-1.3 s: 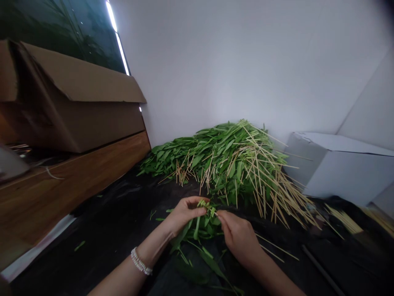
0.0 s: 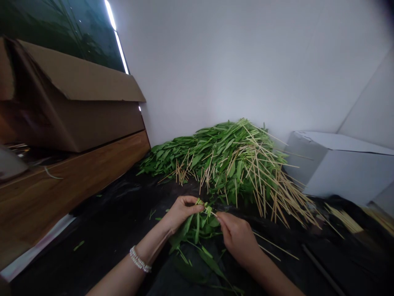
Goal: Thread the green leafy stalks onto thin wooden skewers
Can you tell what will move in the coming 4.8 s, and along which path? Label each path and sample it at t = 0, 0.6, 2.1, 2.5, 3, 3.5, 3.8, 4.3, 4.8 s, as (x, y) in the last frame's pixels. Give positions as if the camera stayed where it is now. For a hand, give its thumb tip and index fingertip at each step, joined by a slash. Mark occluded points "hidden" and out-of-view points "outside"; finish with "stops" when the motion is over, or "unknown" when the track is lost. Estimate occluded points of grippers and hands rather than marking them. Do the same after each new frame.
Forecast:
wooden skewer threaded with green leaves: (209, 211) (209, 210) (218, 194) (231, 185) (230, 185) (209, 204) (209, 204) (208, 205) (208, 207)
left hand: (206, 208)/(204, 207) (203, 204)/(204, 202) (198, 195)/(200, 194) (213, 229)/(212, 227) (207, 207)/(207, 205) (197, 194)/(198, 192) (200, 196)/(199, 195) (201, 198)/(200, 195) (201, 200)/(199, 199)
right hand: (221, 219)/(213, 221) (222, 218)/(214, 220) (234, 207)/(226, 203) (245, 199)/(240, 194) (245, 200)/(239, 196) (226, 213)/(219, 215) (225, 214)/(218, 215) (225, 215)/(218, 216) (225, 217)/(218, 222)

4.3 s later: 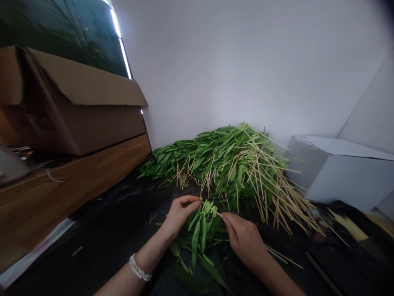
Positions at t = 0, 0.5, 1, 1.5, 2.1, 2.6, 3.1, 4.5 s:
wooden skewer threaded with green leaves: (210, 210) (209, 212) (209, 213) (209, 212) (209, 212) (191, 192) (202, 168) (210, 119)
left hand: (203, 203)/(201, 200) (203, 205)/(200, 204) (203, 206)/(201, 206) (202, 205)/(201, 202) (202, 204)/(203, 203) (192, 193)/(191, 192) (211, 221)/(210, 213) (212, 232)/(213, 227)
right hand: (227, 220)/(220, 222) (227, 223)/(220, 228) (225, 223)/(219, 230) (227, 222)/(218, 224) (225, 222)/(219, 227) (229, 217)/(221, 216) (244, 204)/(235, 198) (274, 167)/(264, 157)

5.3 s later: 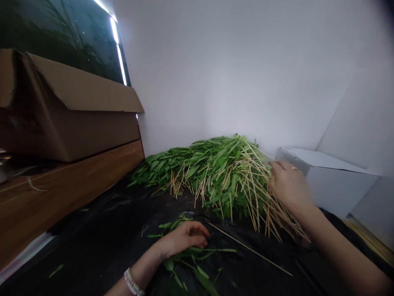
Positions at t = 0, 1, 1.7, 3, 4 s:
thin wooden skewer: (249, 248) (243, 234) (243, 250) (246, 251) (247, 253)
bunch of loose green leafy stalks: (191, 259) (191, 259) (191, 259) (199, 286) (185, 257)
left hand: (209, 242)/(210, 238) (208, 230)/(208, 235) (172, 191)/(175, 197) outside/(212, 285) (179, 280)/(185, 245)
right hand: (275, 173)/(268, 165) (228, 223)/(226, 223) (221, 240)/(217, 238) (223, 239)/(219, 240) (222, 240)/(219, 240)

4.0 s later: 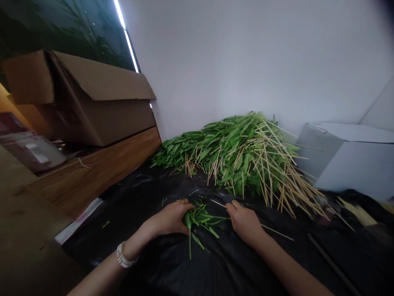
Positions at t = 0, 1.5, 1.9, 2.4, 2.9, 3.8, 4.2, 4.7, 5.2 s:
bunch of loose green leafy stalks: (196, 219) (202, 205) (191, 203) (195, 208) (193, 208) (198, 209) stops
single green leafy stalk: hidden hidden hidden hidden hidden hidden (190, 188) (200, 200) (196, 205)
left hand: (192, 235)/(197, 212) (200, 202)/(201, 205) (180, 202)/(186, 185) (191, 193)/(192, 195) (191, 200)/(194, 199) (192, 194)/(194, 195) (198, 186)/(199, 184) (208, 196)/(211, 192) (203, 207)/(204, 207)

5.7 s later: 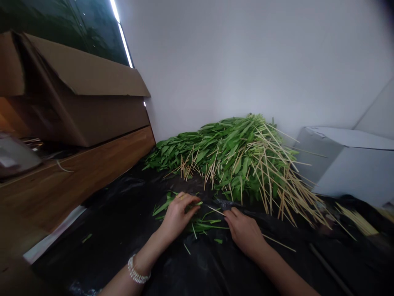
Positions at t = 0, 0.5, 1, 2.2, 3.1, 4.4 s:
single green leafy stalk: (192, 206) (195, 208) (195, 206) (197, 209) (198, 213) (197, 213)
left hand: (199, 206)/(200, 204) (200, 207)/(203, 206) (199, 205)/(204, 206) (201, 208)/(203, 209) (203, 213)/(208, 208) (203, 213)/(204, 212)
right hand: (228, 218)/(226, 220) (227, 217)/(225, 219) (228, 218)/(225, 219) (228, 218)/(225, 220) (232, 214)/(226, 211) (231, 227)/(229, 226)

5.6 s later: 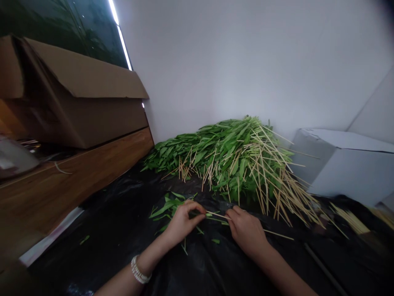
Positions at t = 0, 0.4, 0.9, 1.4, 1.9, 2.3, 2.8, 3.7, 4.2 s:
thin wooden skewer: (249, 225) (248, 224) (248, 226) (248, 227) (249, 227) (248, 229) (248, 231) (247, 235) (243, 235)
single green leafy stalk: (199, 215) (195, 206) (196, 210) (196, 210) (196, 211) (197, 212) (198, 214) (200, 219) (205, 222)
left hand: (205, 215)/(205, 215) (200, 203)/(203, 201) (203, 208)/(204, 205) (204, 210)/(204, 207) (204, 210)/(204, 207) (204, 209)/(204, 208) (204, 212)/(204, 210) (206, 215)/(206, 214) (211, 221)/(211, 219)
right hand: (229, 216)/(228, 220) (223, 215)/(223, 211) (226, 218)/(220, 213) (225, 218)/(219, 211) (225, 218)/(219, 211) (224, 219)/(219, 212) (225, 222)/(217, 213) (223, 223)/(215, 215) (221, 225)/(212, 215)

